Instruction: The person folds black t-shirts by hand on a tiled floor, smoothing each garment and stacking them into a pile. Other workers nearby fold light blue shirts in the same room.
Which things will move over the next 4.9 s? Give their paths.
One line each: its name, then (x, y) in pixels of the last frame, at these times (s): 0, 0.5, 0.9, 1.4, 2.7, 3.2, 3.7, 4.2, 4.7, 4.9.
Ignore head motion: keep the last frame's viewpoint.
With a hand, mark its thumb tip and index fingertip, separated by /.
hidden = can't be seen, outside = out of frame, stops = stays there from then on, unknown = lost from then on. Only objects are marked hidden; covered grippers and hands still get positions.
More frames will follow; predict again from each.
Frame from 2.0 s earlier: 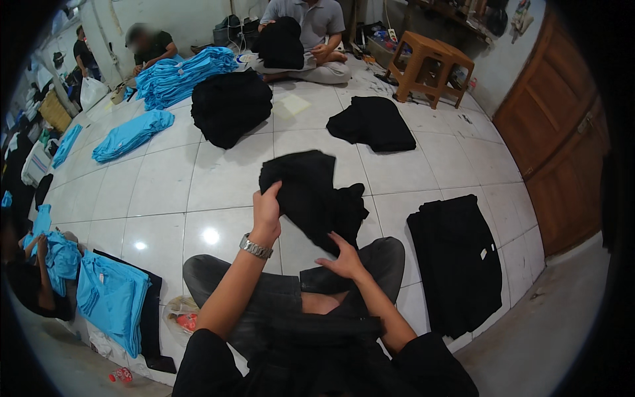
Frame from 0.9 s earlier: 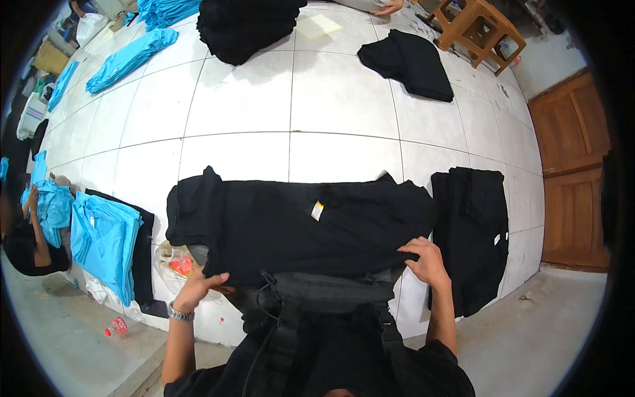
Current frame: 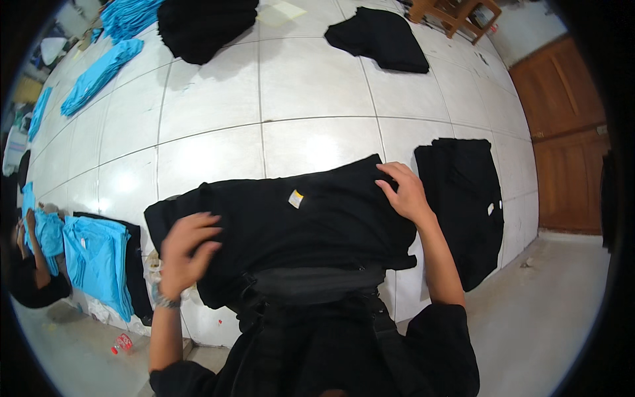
bunch of black t-shirts: (293, 223) (281, 224) (283, 224) (293, 223) (284, 226) (288, 223) (292, 224) (302, 218) (325, 217) (321, 218)
left hand: (214, 246)/(211, 233) (170, 226)/(152, 213) (229, 184)/(222, 178) (189, 242)/(186, 237) (227, 197)/(225, 192) (189, 202)/(189, 197) (178, 256)/(175, 248) (173, 242)/(177, 230) (166, 244)/(169, 231) (164, 248)/(168, 235)
right hand: (380, 181)/(381, 172) (378, 179)/(380, 176) (394, 182)/(392, 177) (400, 201)/(401, 197) (397, 201)/(399, 195) (425, 198)/(428, 192) (433, 209)/(434, 201) (436, 203)/(429, 192) (440, 198)/(442, 193) (442, 203)/(446, 198)

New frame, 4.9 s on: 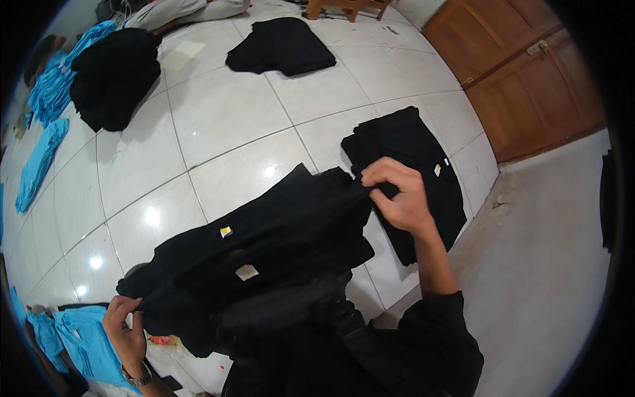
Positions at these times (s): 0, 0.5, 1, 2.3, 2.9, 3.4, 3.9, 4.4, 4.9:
bunch of black t-shirts: (253, 250) (241, 258) (234, 260) (231, 265) (232, 260) (236, 262) (231, 261) (229, 265) (229, 266)
left hand: (138, 318)/(136, 306) (151, 335)/(148, 329) (158, 334)/(154, 329) (146, 287)/(144, 281) (157, 343)/(152, 336) (183, 330)/(176, 325) (184, 324)/(179, 318) (184, 320)/(180, 311) (186, 318)/(182, 309)
right hand: (372, 191)/(373, 185) (333, 203)/(335, 198) (293, 202)/(294, 196) (372, 205)/(373, 199) (348, 199)/(346, 192) (307, 192)/(305, 189) (315, 194)/(314, 185) (324, 182)/(324, 173) (344, 220)/(343, 202)

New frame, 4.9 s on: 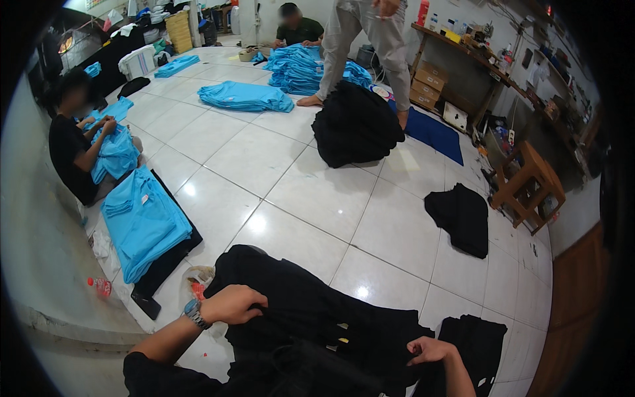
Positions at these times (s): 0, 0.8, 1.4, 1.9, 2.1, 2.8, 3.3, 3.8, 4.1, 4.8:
bunch of black t-shirts: (322, 323) (328, 319) (326, 315) (328, 317) (321, 323) (328, 328) (333, 325) (328, 323) (330, 321) (338, 326)
left hand: (259, 315)/(263, 308) (263, 312)/(267, 306) (269, 298)/(274, 291) (266, 302)/(270, 293) (258, 319)/(262, 312) (298, 282)/(300, 274) (293, 271)/(302, 265) (272, 277)/(280, 270) (271, 273)/(278, 266) (255, 296)/(267, 287)
right hand: (406, 366)/(418, 354) (419, 347)/(426, 337) (422, 347)/(431, 342) (436, 338)/(445, 333) (429, 346)/(436, 341) (447, 349)/(455, 347) (447, 354)/(451, 352) (450, 344)/(455, 340) (452, 343)/(458, 340) (445, 370)/(452, 361)

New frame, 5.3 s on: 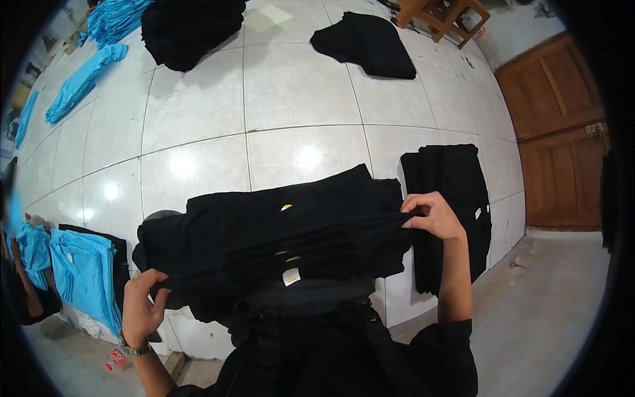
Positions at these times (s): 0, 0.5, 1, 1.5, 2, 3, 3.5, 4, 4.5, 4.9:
bunch of black t-shirts: (283, 238) (270, 236) (270, 235) (270, 234) (271, 231) (263, 240) (272, 246) (282, 239) (291, 231) (296, 224)
left hand: (165, 291)/(162, 281) (191, 269)/(187, 258) (199, 265)/(197, 254) (201, 262)/(198, 251) (201, 263)/(199, 252) (203, 257)/(201, 243) (207, 259)/(204, 249) (243, 206)/(244, 197) (243, 205)/(244, 196) (170, 195)/(171, 185)
right hand: (405, 226)/(404, 215) (356, 187)/(361, 180) (365, 185)/(371, 174) (377, 192)/(382, 182) (382, 180)/(388, 170) (402, 204)/(408, 193) (414, 196)/(419, 192) (420, 199)/(424, 196) (416, 207)/(420, 202) (420, 200)/(425, 195)

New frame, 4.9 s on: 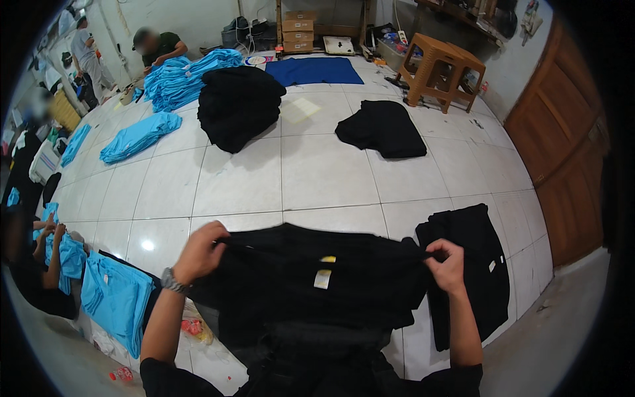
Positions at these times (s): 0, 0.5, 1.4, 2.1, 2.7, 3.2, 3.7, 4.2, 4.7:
bunch of black t-shirts: (317, 278) (290, 173) (247, 103) (240, 109) (245, 107) (277, 130) (304, 100) (336, 132) (290, 126)
left hand: (221, 246)/(224, 238) (100, 145)/(99, 129) (70, 63)/(75, 49) (66, 75)/(69, 59) (81, 107)/(85, 92) (102, 111)/(99, 105) (143, 131)/(141, 121) (212, 159)/(208, 148) (129, 130)/(134, 122)
right hand: (425, 259)/(429, 254) (505, 129)/(511, 120) (459, 7)/outside (472, 2)/outside outside outside outside unknown

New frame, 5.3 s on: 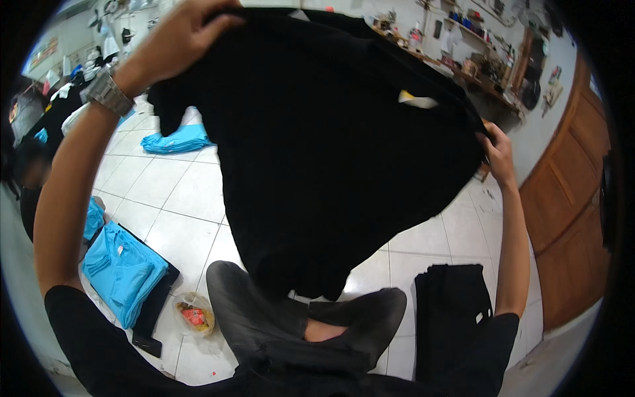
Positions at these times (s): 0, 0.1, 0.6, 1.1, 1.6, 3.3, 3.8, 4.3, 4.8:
bunch of black t-shirts: (322, 144) (299, 153) (332, 157) (315, 149) (298, 160) (314, 183) (326, 160) (301, 151) (340, 172)
left hand: (219, 22)/(226, 21) (214, 8)/(217, 5) (179, 4)/outside (164, 2)/outside outside (215, 16)/(216, 15) (195, 26)/(201, 21) (172, 66)/(176, 67) (166, 82)/(174, 76)
right hand: (479, 136)/(479, 129) (468, 153)/(462, 144) (461, 154)/(458, 150) (445, 155)/(446, 146) (427, 186)/(427, 178) (451, 211)/(450, 201) (501, 134)/(499, 128) (516, 51)/(516, 39) (550, 64)/(551, 53)

